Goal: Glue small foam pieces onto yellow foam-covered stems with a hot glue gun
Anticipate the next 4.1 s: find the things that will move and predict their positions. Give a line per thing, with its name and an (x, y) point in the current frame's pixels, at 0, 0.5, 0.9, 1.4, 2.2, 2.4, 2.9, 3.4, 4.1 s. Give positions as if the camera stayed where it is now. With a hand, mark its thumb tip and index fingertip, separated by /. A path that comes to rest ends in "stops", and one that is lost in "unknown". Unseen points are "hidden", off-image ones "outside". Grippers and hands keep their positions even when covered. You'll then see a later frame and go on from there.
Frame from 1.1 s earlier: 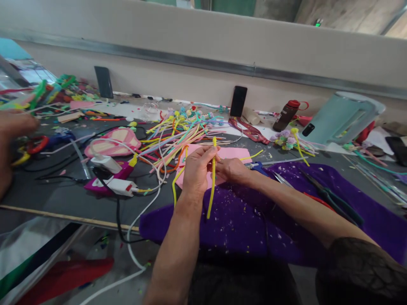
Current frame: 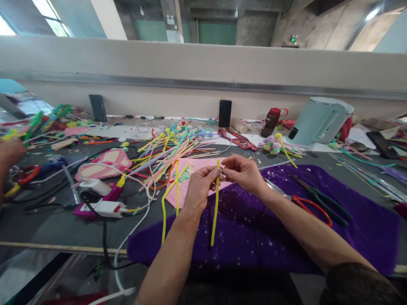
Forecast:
yellow foam-covered stem: (216, 202) (216, 205) (215, 204) (215, 206) (213, 206) (215, 207) (214, 209) (214, 209) (206, 211)
left hand: (222, 170)/(223, 172) (219, 168)/(219, 178) (219, 168)/(220, 175) (222, 169)/(223, 178) (224, 172)/(224, 177) (223, 170)/(223, 178) (228, 176)/(225, 183) stops
right hand: (223, 172)/(223, 165) (229, 162)/(226, 162) (223, 172)/(222, 168) (223, 172)/(224, 171) (226, 173)/(222, 172) (223, 172)/(224, 174) (230, 177)/(230, 177) (230, 176)/(230, 177) (234, 165)/(234, 166)

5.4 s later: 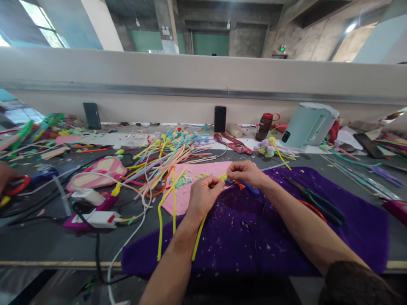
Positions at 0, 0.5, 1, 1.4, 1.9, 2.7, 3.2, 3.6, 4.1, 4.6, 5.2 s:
yellow foam-covered stem: (203, 219) (203, 220) (200, 218) (207, 217) (219, 219) (222, 210) (212, 208) (201, 201) (205, 201) stops
left hand: (224, 184)/(224, 190) (225, 183)/(223, 191) (223, 183)/(224, 187) (223, 182)/(226, 186) (238, 198)/(241, 206) (235, 199)/(240, 206) (224, 184)/(228, 192) (208, 171)/(210, 174) (214, 173)/(214, 175) (215, 171)/(212, 172) (217, 173)/(212, 172)
right hand: (229, 177)/(230, 178) (229, 173)/(228, 176) (230, 167)/(226, 170) (228, 171)/(225, 173) (219, 174)/(219, 177) (196, 178)/(197, 178) (209, 174)/(209, 176) (218, 176)/(218, 176) (219, 174)/(217, 173) (215, 174)/(213, 175) (218, 176)/(214, 176)

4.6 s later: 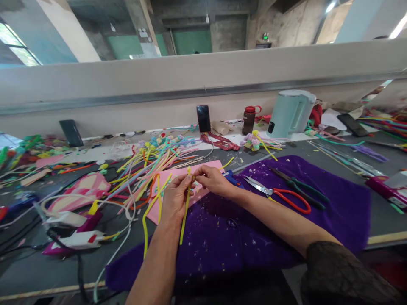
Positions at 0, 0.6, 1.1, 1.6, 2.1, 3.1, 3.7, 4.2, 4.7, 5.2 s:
yellow foam-covered stem: (186, 206) (187, 207) (189, 205) (200, 202) (200, 206) (202, 209) (197, 207) (195, 207) (191, 208) (190, 209)
blue hot glue gun: (231, 178) (231, 178) (231, 178) (231, 178) (231, 178) (231, 178) (231, 178) (227, 179) (225, 160) (212, 149)
left hand: (193, 177)/(192, 177) (195, 178)/(192, 177) (191, 175)/(190, 177) (195, 178)/(193, 180) (197, 180)/(197, 184) (202, 182)/(201, 186) (193, 179)/(193, 185) (191, 179)/(192, 185) (187, 179)/(189, 185) (182, 178)/(185, 184)
right hand: (196, 178)/(194, 179) (198, 180)/(195, 180) (198, 178)/(198, 180) (198, 179)/(198, 181) (199, 180)/(199, 182) (203, 182)/(204, 183) (215, 166)/(217, 170) (230, 190)/(237, 185) (229, 170)/(223, 165) (212, 167)/(207, 158)

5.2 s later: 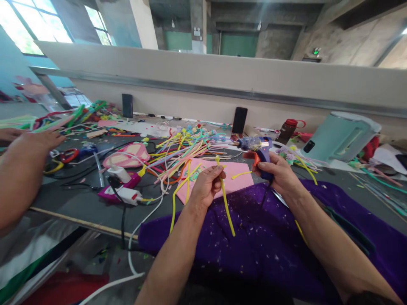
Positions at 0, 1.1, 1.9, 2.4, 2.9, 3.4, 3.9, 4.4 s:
blue hot glue gun: (257, 149) (253, 154) stops
right hand: (259, 166)/(254, 155) (252, 171)/(249, 162) (252, 171)/(250, 157) (251, 171)/(248, 160) (251, 170)/(249, 158) (251, 171)/(249, 158) (251, 172)/(248, 162) (250, 172)/(248, 163)

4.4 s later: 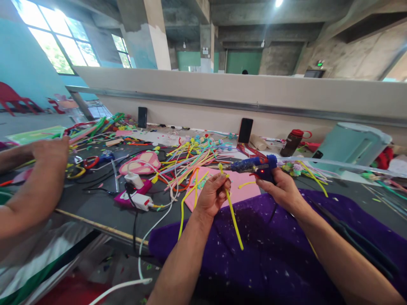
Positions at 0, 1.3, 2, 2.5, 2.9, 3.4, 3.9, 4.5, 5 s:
yellow foam-covered stem: (231, 208) (232, 207) (240, 218) (235, 223) (230, 222) (228, 224) stops
blue hot glue gun: (258, 165) (254, 184) (269, 191) stops
left hand: (227, 177)/(226, 181) (229, 177)/(229, 181) (246, 186)/(244, 194) (245, 188)/(247, 193) (248, 192)/(250, 200) (249, 194)/(249, 204) stops
right hand: (258, 181)/(255, 172) (257, 192)/(261, 195) (250, 187)/(248, 187) (259, 181)/(256, 181) (260, 181)/(259, 182) (259, 185)/(258, 187) (259, 184)/(260, 185) (258, 186)/(257, 189) (257, 187)/(257, 191)

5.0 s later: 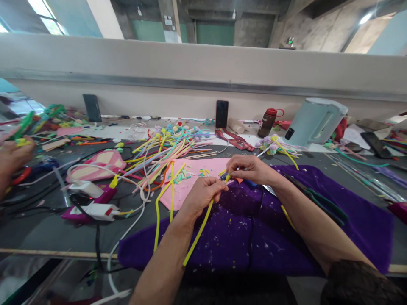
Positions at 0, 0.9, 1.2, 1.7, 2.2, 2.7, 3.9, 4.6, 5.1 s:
yellow foam-covered stem: (205, 220) (206, 218) (203, 218) (200, 219) (198, 217) (214, 198) (216, 203) (219, 207) (219, 209)
left hand: (226, 184)/(228, 192) (224, 181)/(226, 189) (220, 178)/(222, 187) (223, 181)/(224, 193) (221, 180)/(225, 190) (212, 169)/(217, 173) (218, 174)/(219, 178) (221, 176)/(221, 180) (222, 178)/(223, 182)
right hand: (232, 175)/(233, 179) (234, 172)/(230, 172) (234, 169)/(229, 166) (229, 185)/(221, 172) (228, 183)/(219, 166) (218, 176)/(219, 180) (237, 187)/(232, 189) (229, 175)/(227, 170) (224, 180)/(223, 172)

